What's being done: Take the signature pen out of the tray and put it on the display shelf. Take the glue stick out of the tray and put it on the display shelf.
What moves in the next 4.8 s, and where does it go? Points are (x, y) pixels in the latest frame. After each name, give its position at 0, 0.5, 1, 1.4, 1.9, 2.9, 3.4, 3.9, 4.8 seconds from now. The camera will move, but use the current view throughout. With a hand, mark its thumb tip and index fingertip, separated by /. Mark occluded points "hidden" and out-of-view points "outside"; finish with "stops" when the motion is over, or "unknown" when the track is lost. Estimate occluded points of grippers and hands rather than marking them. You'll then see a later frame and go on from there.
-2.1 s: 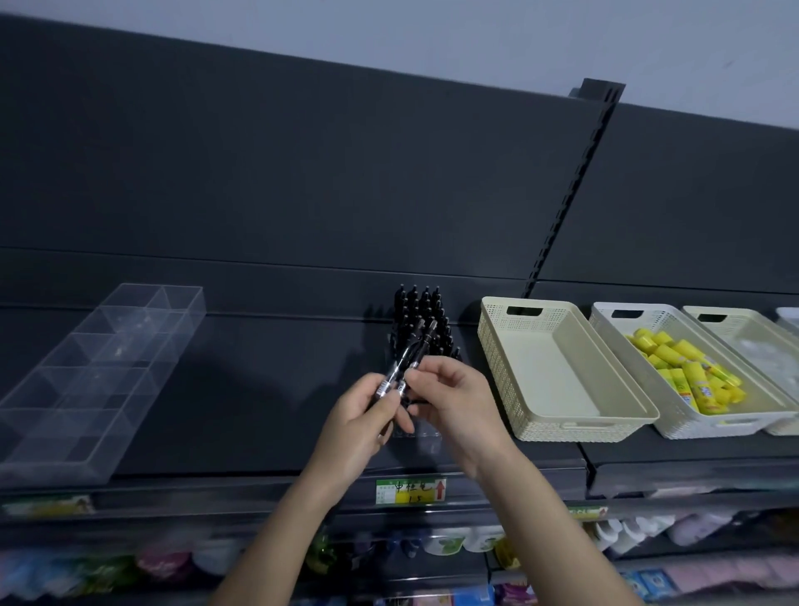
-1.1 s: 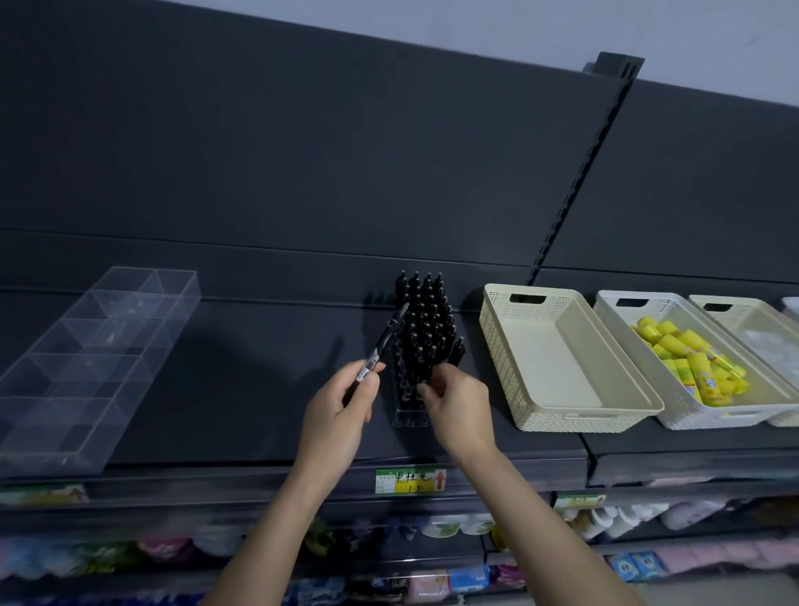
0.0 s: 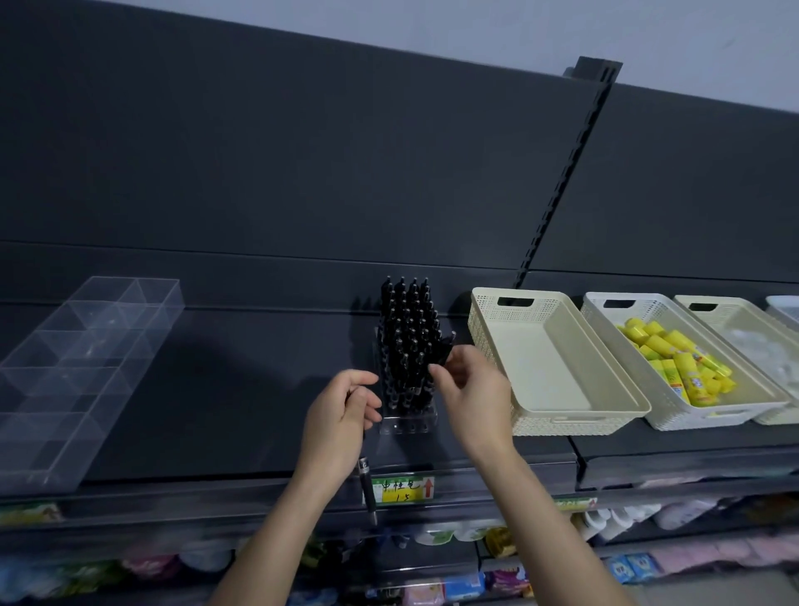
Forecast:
black signature pen: (367, 487) (366, 476) (430, 423) (471, 389) (452, 374) hidden hidden hidden hidden
empty beige plastic tray: (553, 361) (553, 361) (553, 361) (553, 361) (553, 361) (553, 361) (553, 361) (536, 366) (715, 387)
left hand: (358, 387)/(380, 380) (355, 383)/(380, 380) (388, 378)/(413, 379) (394, 401)/(375, 363) (397, 415)/(397, 372) (424, 354)/(412, 325) (549, 338)/(520, 301) (500, 355)/(496, 351) (669, 371)/(698, 366)
right hand: (432, 363)/(441, 363) (424, 387)/(429, 387) (377, 444)/(378, 451) (465, 393)/(469, 393) (442, 385)/(450, 387) (483, 386)/(482, 377) (606, 342)/(596, 335) (600, 355)/(611, 363) outside

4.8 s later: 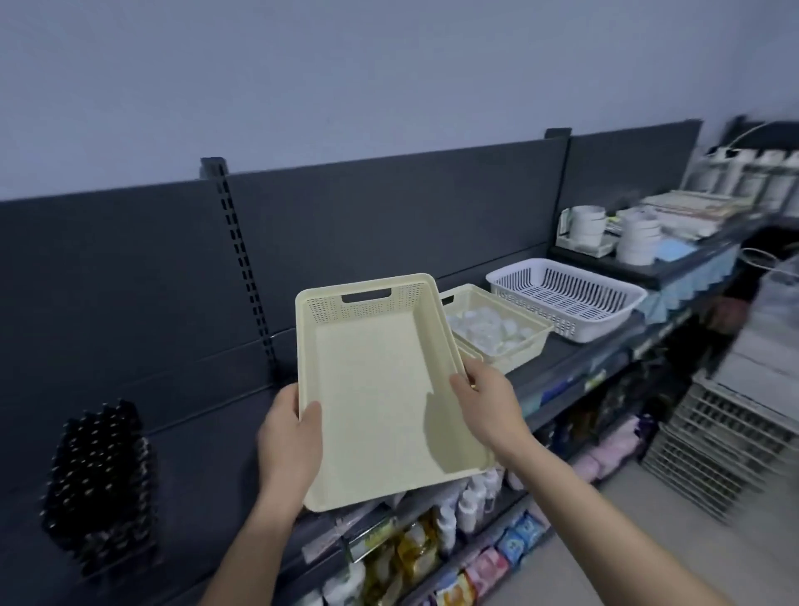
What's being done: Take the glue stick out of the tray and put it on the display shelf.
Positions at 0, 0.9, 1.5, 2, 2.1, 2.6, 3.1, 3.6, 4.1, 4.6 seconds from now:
empty beige plastic tray: (385, 390) (607, 304) (567, 267) (538, 311) (535, 319) (532, 320) (543, 305) stops
white basket of glue sticks: (416, 361) (416, 361) (416, 361) (416, 361) (416, 361) (416, 361) (416, 361) (413, 363) (399, 381) (397, 384)
left hand: (308, 405)/(324, 391) (581, 296)/(586, 294) (548, 257)/(552, 257) (537, 297)/(532, 292) (533, 299)/(531, 291) (542, 288)/(530, 283) (499, 289)/(480, 282) (391, 366)/(377, 364) (358, 400)/(368, 401) (370, 369)/(372, 355)
right hand: (460, 374)/(462, 390) (705, 294)/(706, 307) (631, 239)/(629, 249) (594, 272)/(589, 274) (595, 275)/(584, 275) (582, 270)/(571, 263) (530, 278)/(516, 273) (458, 329)/(445, 324) (445, 345)/(433, 342) (437, 353)/(417, 338)

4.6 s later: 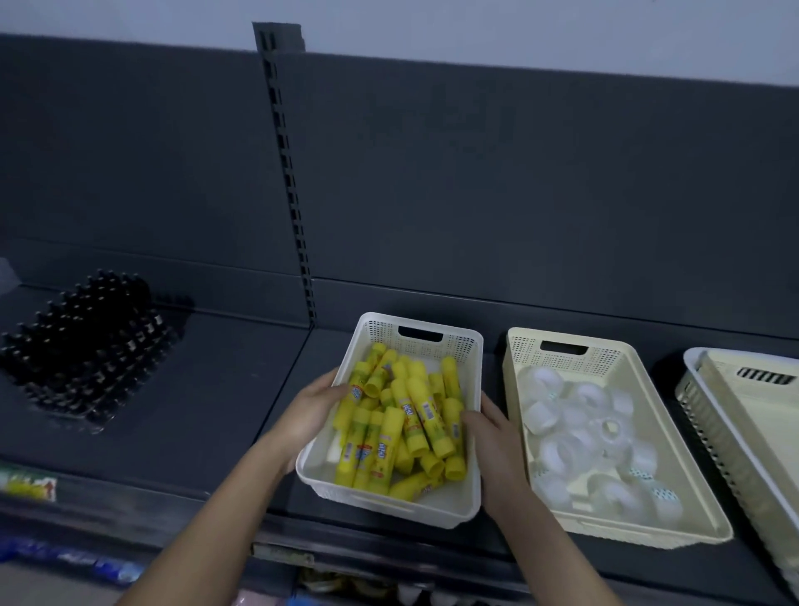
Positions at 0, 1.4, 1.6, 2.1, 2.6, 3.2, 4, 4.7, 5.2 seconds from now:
white basket of glue sticks: (398, 420) outside outside outside outside outside outside stops
left hand: (355, 386)/(370, 370) outside outside outside outside outside outside outside outside
right hand: (460, 424)/(450, 384) outside outside outside outside (16, 318)/outside outside outside outside

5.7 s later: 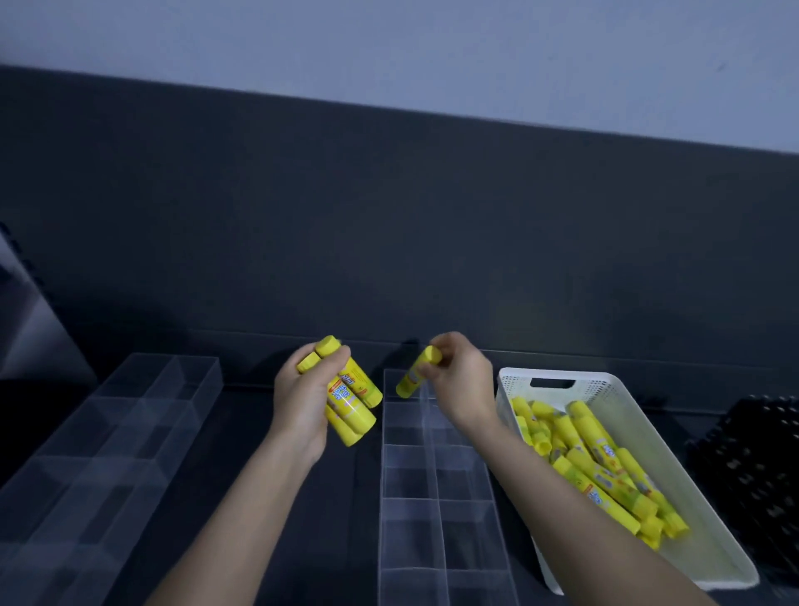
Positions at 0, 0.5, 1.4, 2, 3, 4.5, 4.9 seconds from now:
yellow glue stick: (418, 372) (396, 379) stops
yellow glue stick: (353, 375) (352, 376) (419, 364) (411, 379) stops
yellow glue stick: (345, 399) (342, 400) (378, 396) (347, 401) (462, 367) (438, 376) (438, 376)
yellow glue stick: (337, 421) (338, 423) (368, 423) (344, 426) (392, 390) (461, 378) (458, 383)
left hand: (350, 349)/(344, 348) (350, 352)/(336, 354) (403, 347)/(392, 348) (340, 341)/(327, 376) (396, 366)/(387, 347) (410, 449)/(382, 396) (410, 449)/(382, 401)
right hand: (424, 365)/(429, 346) (407, 374)/(402, 360) (414, 370)/(419, 356) (419, 372)/(416, 371) (470, 362)/(477, 349) (469, 366)/(469, 345) (466, 372)/(461, 354)

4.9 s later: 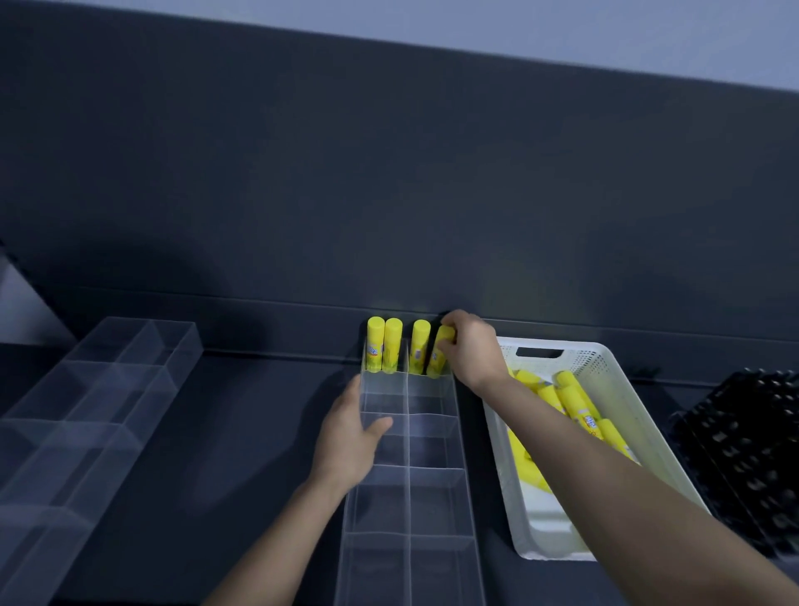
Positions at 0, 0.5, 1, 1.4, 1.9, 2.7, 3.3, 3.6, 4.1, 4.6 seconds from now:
yellow glue stick: hidden hidden hidden hidden hidden (522, 385) (380, 365) (367, 378) stops
yellow glue stick: hidden hidden hidden hidden hidden (549, 449) (451, 425) (437, 429) (409, 390) (404, 379)
yellow glue stick: hidden hidden hidden hidden hidden (484, 386) (301, 368) (292, 375) (331, 392) (333, 377)
yellow glue stick: hidden hidden hidden hidden (549, 361) (448, 399) (293, 394) (289, 401) (324, 412) (327, 400)
left hand: (387, 417)/(361, 369) (390, 410)/(370, 372) (541, 423)/(539, 392) (553, 456)/(584, 438) (547, 389)/(547, 379) (506, 394)/(490, 391) (323, 383)/(320, 387) (319, 391)/(317, 388) (371, 391)/(368, 391) (364, 389)/(360, 383)
right hand: (449, 341)/(445, 322) (507, 366)/(504, 345) (591, 424)/(594, 422) (623, 437)/(607, 412) (611, 429)/(597, 409) (534, 345)/(527, 358) (389, 356)/(390, 338) (374, 367)/(376, 356) (442, 332)/(436, 327) (411, 365)/(422, 357)

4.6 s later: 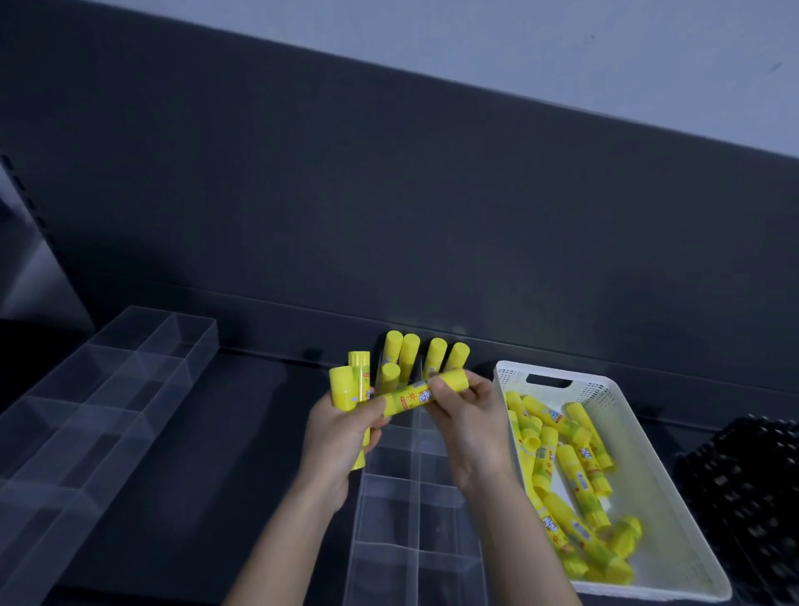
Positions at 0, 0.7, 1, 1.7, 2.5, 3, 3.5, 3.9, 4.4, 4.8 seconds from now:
yellow glue stick: (422, 394) (403, 394) stops
yellow glue stick: (361, 385) (345, 394) (414, 391) (442, 393) (431, 396) stops
yellow glue stick: (347, 407) (321, 418) (375, 413) (368, 414) (381, 414) (445, 394) (452, 404) stops
left hand: (384, 400)/(380, 394) (357, 402)/(348, 398) (414, 422)/(412, 405) (371, 399)/(379, 391) (392, 418)/(389, 394) (421, 413)/(412, 380) (389, 430)/(384, 388) (385, 432)/(381, 396) (465, 411)/(449, 379) (563, 439)/(549, 416)
right hand: (431, 381)/(440, 374) (413, 380)/(415, 363) (406, 393)/(404, 378) (445, 396)/(449, 398) (442, 381)/(448, 353) (462, 384)/(466, 367) (472, 396)/(457, 372) (468, 397)/(454, 372) (590, 458)/(585, 457) (607, 480)/(615, 494)

